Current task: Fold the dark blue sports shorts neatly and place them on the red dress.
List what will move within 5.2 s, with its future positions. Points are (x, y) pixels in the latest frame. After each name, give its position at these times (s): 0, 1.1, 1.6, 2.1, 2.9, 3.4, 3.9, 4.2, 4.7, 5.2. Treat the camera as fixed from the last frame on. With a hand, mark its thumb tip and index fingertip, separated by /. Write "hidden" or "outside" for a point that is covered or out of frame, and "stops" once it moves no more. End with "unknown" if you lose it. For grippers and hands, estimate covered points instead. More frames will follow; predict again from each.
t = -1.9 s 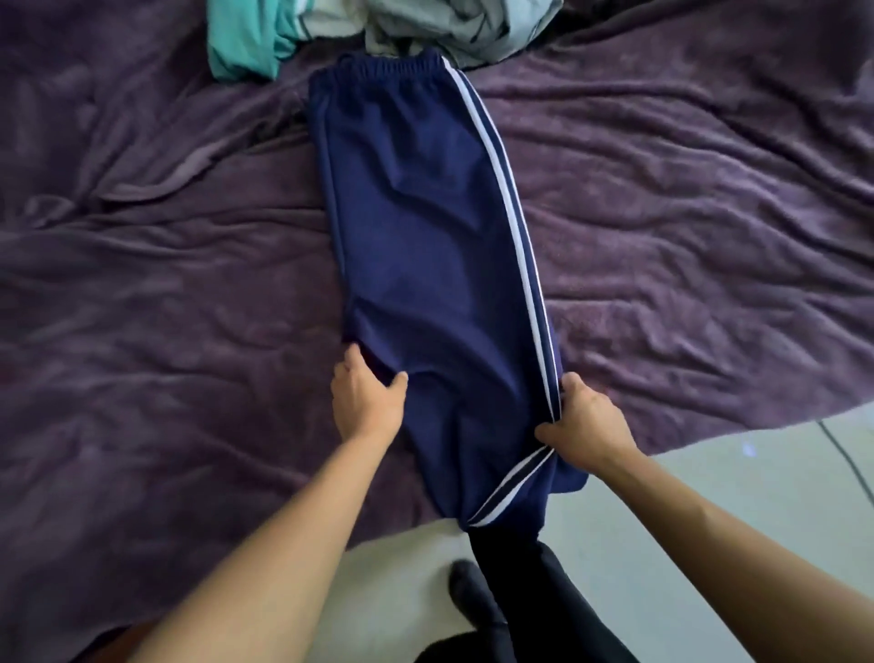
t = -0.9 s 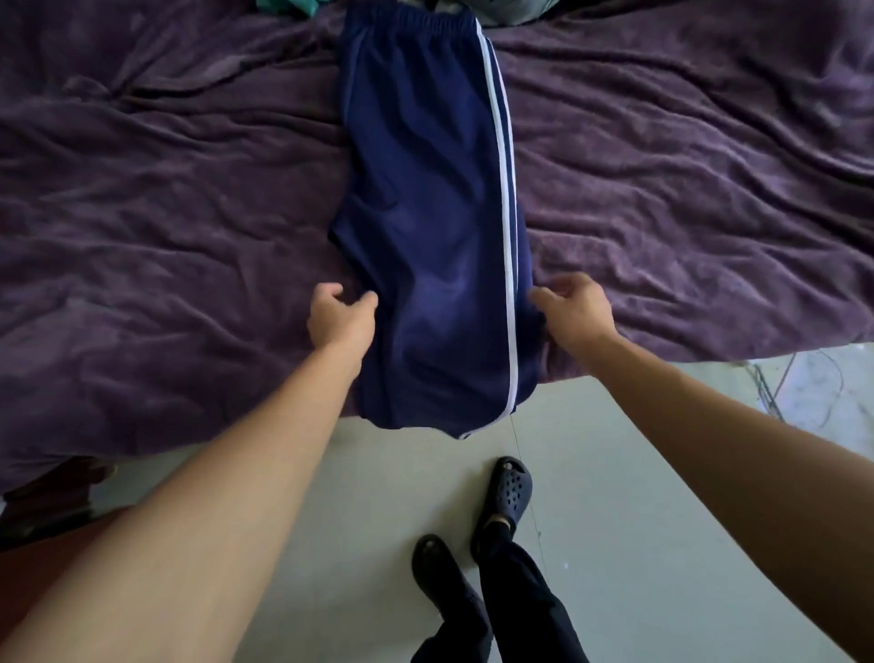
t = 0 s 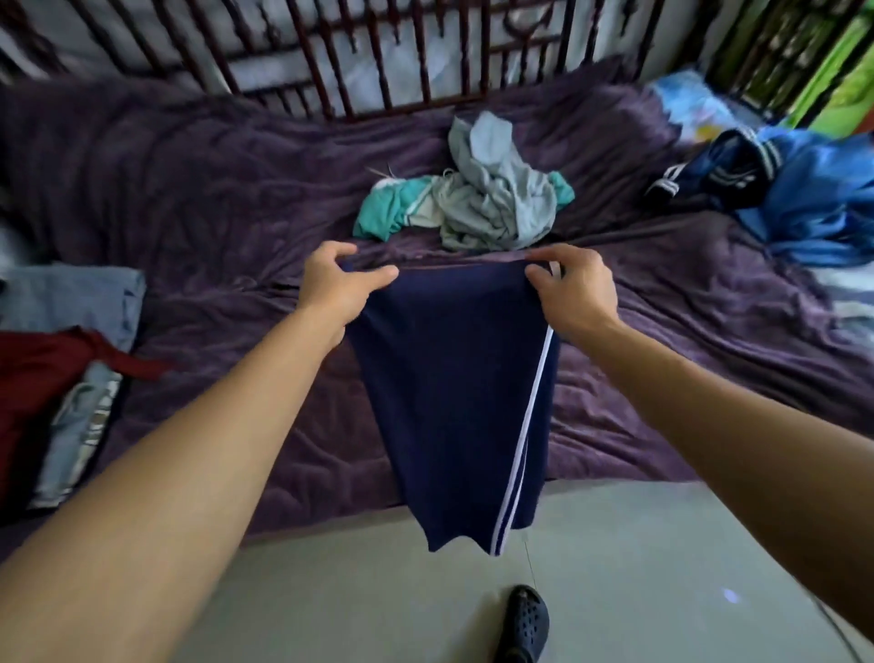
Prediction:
navy sports shorts with white stripes: (457, 376) (398, 191) (367, 47) (403, 310) (427, 315) (421, 319) (261, 241) (75, 263) outside (52, 280)
left hand: (397, 265)/(353, 245) outside (278, 35)/(270, 20) (346, 395)/(351, 381) (407, 291)/(387, 259) (400, 315)/(384, 305) (243, 254)/(224, 251) (64, 270)/(23, 263) outside (48, 310)/(38, 285)
right hand: (530, 265)/(527, 254) outside (450, 15)/(455, 13) (484, 380)/(487, 377) (449, 291)/(467, 272) (435, 313)/(448, 312) (289, 244)/(307, 234) (115, 257)/(142, 249) (23, 243)/(49, 242) (75, 310)/(85, 285)

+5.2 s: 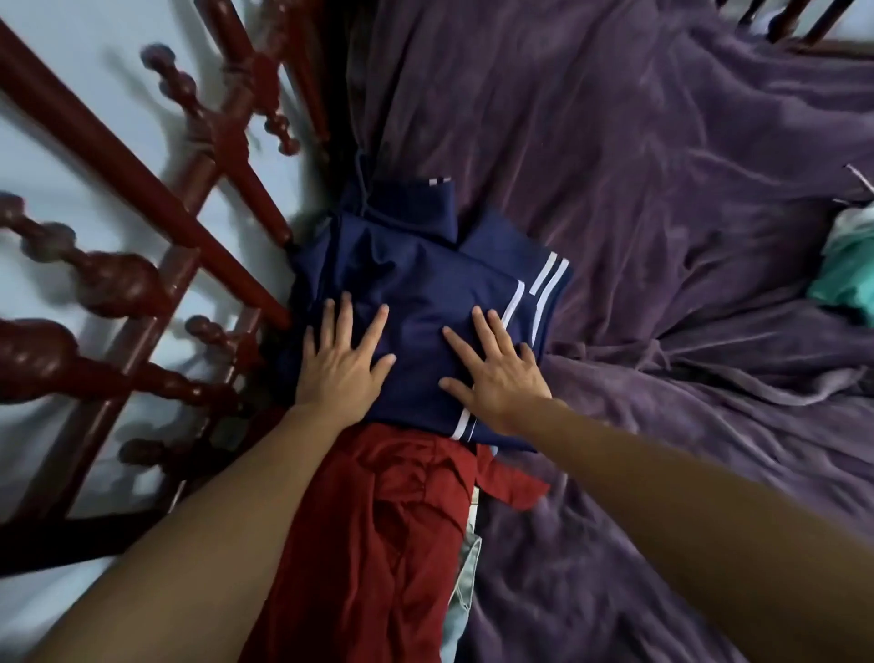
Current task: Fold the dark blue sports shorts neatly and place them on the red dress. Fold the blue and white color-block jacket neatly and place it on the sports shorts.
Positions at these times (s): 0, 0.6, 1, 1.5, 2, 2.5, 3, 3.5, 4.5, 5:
left hand: (391, 357)/(379, 303) (551, 462)/(534, 447) outside outside outside outside outside outside outside outside
right hand: (442, 377)/(449, 323) (705, 495)/(709, 475) outside unknown

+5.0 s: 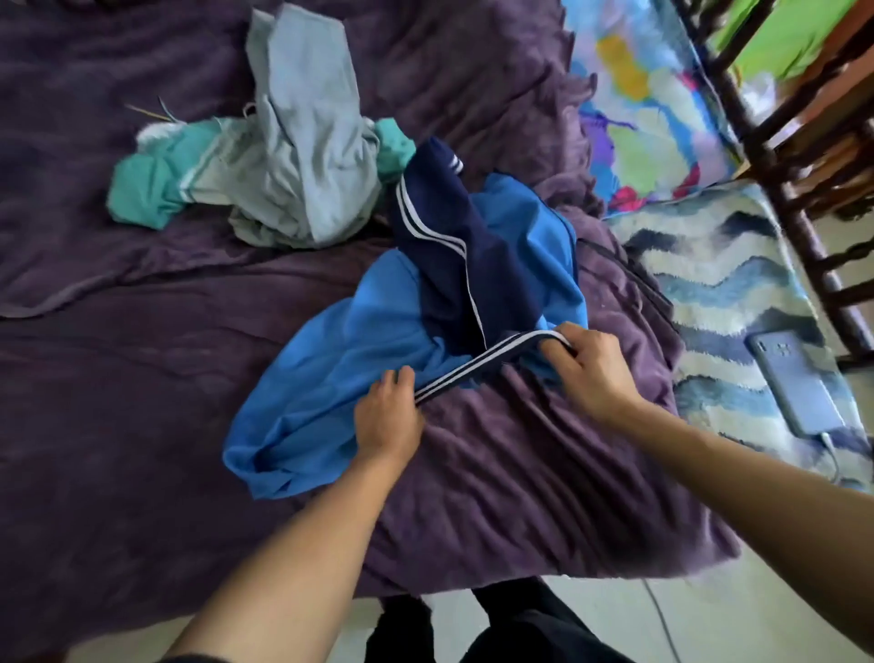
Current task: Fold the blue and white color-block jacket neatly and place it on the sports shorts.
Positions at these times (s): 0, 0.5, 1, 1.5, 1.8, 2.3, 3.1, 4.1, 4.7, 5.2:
blue color-block jacket with white stripes: (417, 328) (253, 467) outside outside outside (54, 431) (213, 404) (201, 416) (184, 420) (194, 412)
left hand: (411, 402)/(406, 381) outside unknown
right hand: (543, 338)/(556, 364) (390, 425)/(448, 397) unknown

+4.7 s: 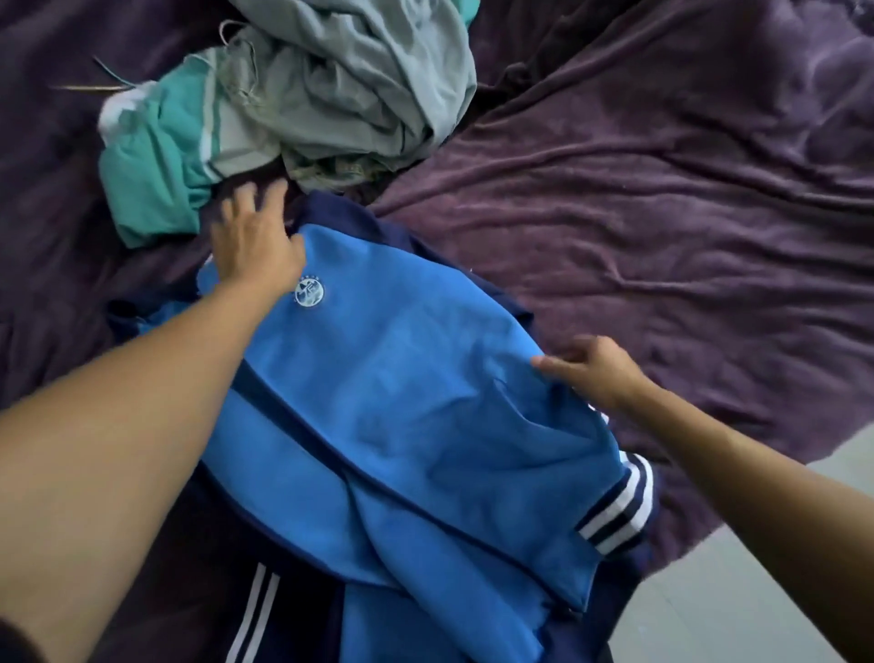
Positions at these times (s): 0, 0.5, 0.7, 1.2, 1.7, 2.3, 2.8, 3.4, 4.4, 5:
blue color-block jacket with white stripes: (403, 431) (411, 410) (402, 408) (403, 418) (415, 423) (388, 454) (390, 451) (397, 438) (403, 452) (393, 449)
left hand: (297, 240)/(278, 189) (318, 280)/(304, 252) (351, 294)/(350, 260) (317, 257)/(316, 269) (385, 281)/(398, 270) (309, 266)/(321, 296) (297, 269)/(300, 265) (316, 274)/(302, 213) (204, 429)/(188, 440) (170, 385)/(142, 402)
right hand: (530, 359)/(555, 369) (553, 366)/(585, 390) (553, 315)/(570, 312) (592, 470)/(578, 434) (552, 405)/(544, 374) (544, 576)/(510, 566) (670, 465)/(667, 446) (580, 405)/(567, 394) (380, 584)/(382, 531) (436, 508)/(440, 531)

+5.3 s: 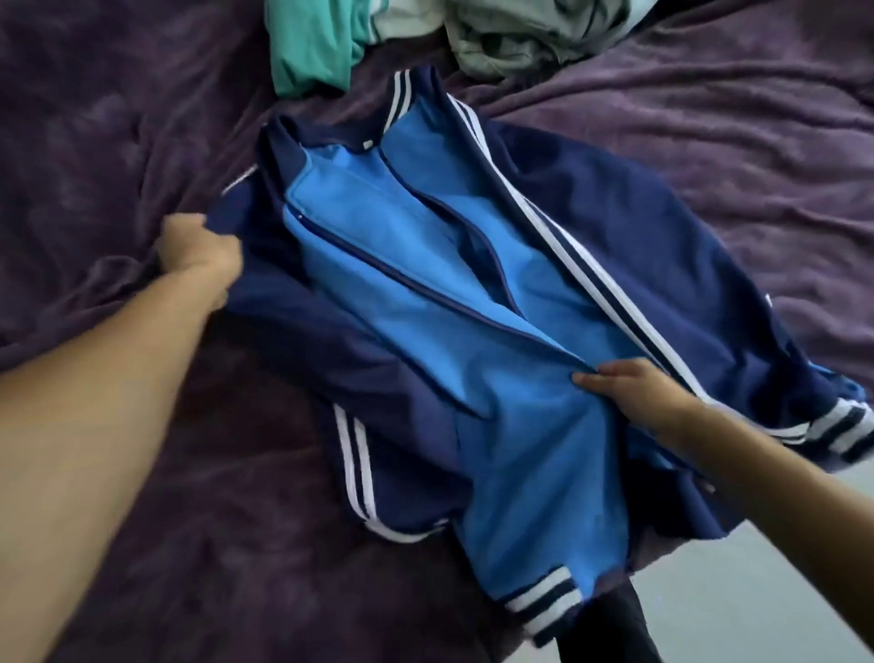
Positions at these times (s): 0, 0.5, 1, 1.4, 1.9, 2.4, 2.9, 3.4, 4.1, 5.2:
blue color-block jacket with white stripes: (498, 321) (472, 314) (499, 334) (521, 408) (522, 430) (519, 412) (480, 377) (428, 329) (463, 360) (511, 356)
left hand: (235, 238)/(228, 234) (502, 523)/(487, 464) (539, 572)/(515, 499) (433, 626)/(432, 607) outside/(504, 635) (465, 602)/(461, 570) (223, 289)/(190, 264) (180, 293)/(159, 281) (156, 305)/(132, 304) (337, 246)/(344, 210)
right hand: (572, 381)/(576, 395) (590, 453)/(614, 465) (624, 475)/(598, 443) outside/(570, 652) (681, 489)/(676, 504) (618, 541)/(609, 535) (332, 269)/(335, 219) (368, 140)/(369, 108) (354, 482)/(345, 499) (548, 484)/(591, 499)

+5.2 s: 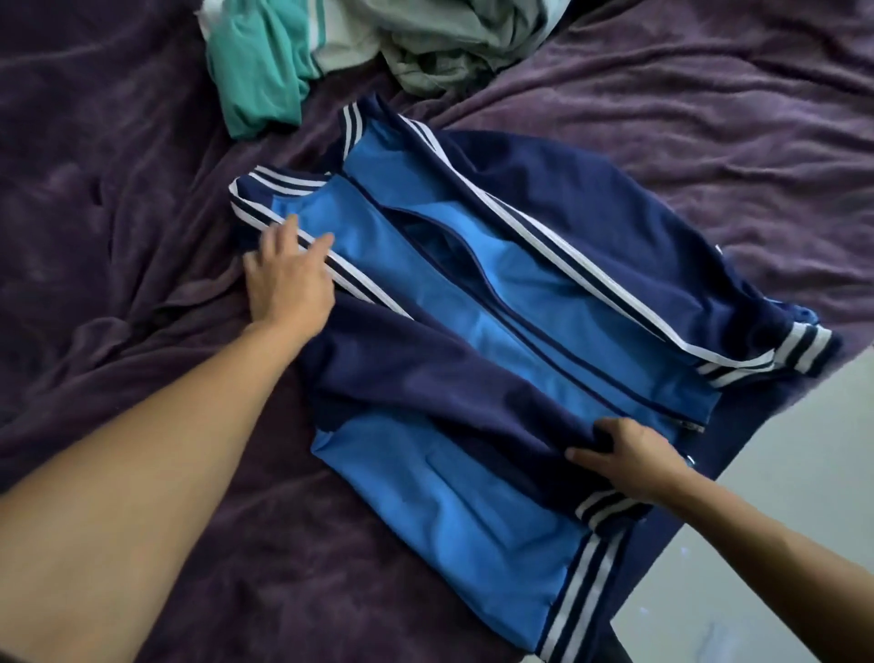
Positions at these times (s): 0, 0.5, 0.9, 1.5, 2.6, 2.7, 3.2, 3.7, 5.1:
blue color-block jacket with white stripes: (505, 342) (505, 356) (520, 360) (595, 258) (626, 241) (627, 242) (675, 238) (604, 212) (504, 178)
left hand: (322, 270)/(322, 236) (323, 331)/(252, 299) (291, 332)/(299, 314) (529, 93)/(489, 66) (726, 386)/(676, 355) (776, 412)/(719, 380) (770, 449)/(746, 416) (563, 281)/(543, 278) (462, 166)/(366, 136)
right hand: (563, 454)/(604, 458) (524, 526)/(537, 454) (517, 570)/(518, 581) (824, 245)/(833, 224) (776, 321)/(754, 267) (791, 327)/(763, 281) (863, 285)/(839, 276) (696, 150)/(708, 147) (509, 109)/(480, 64)

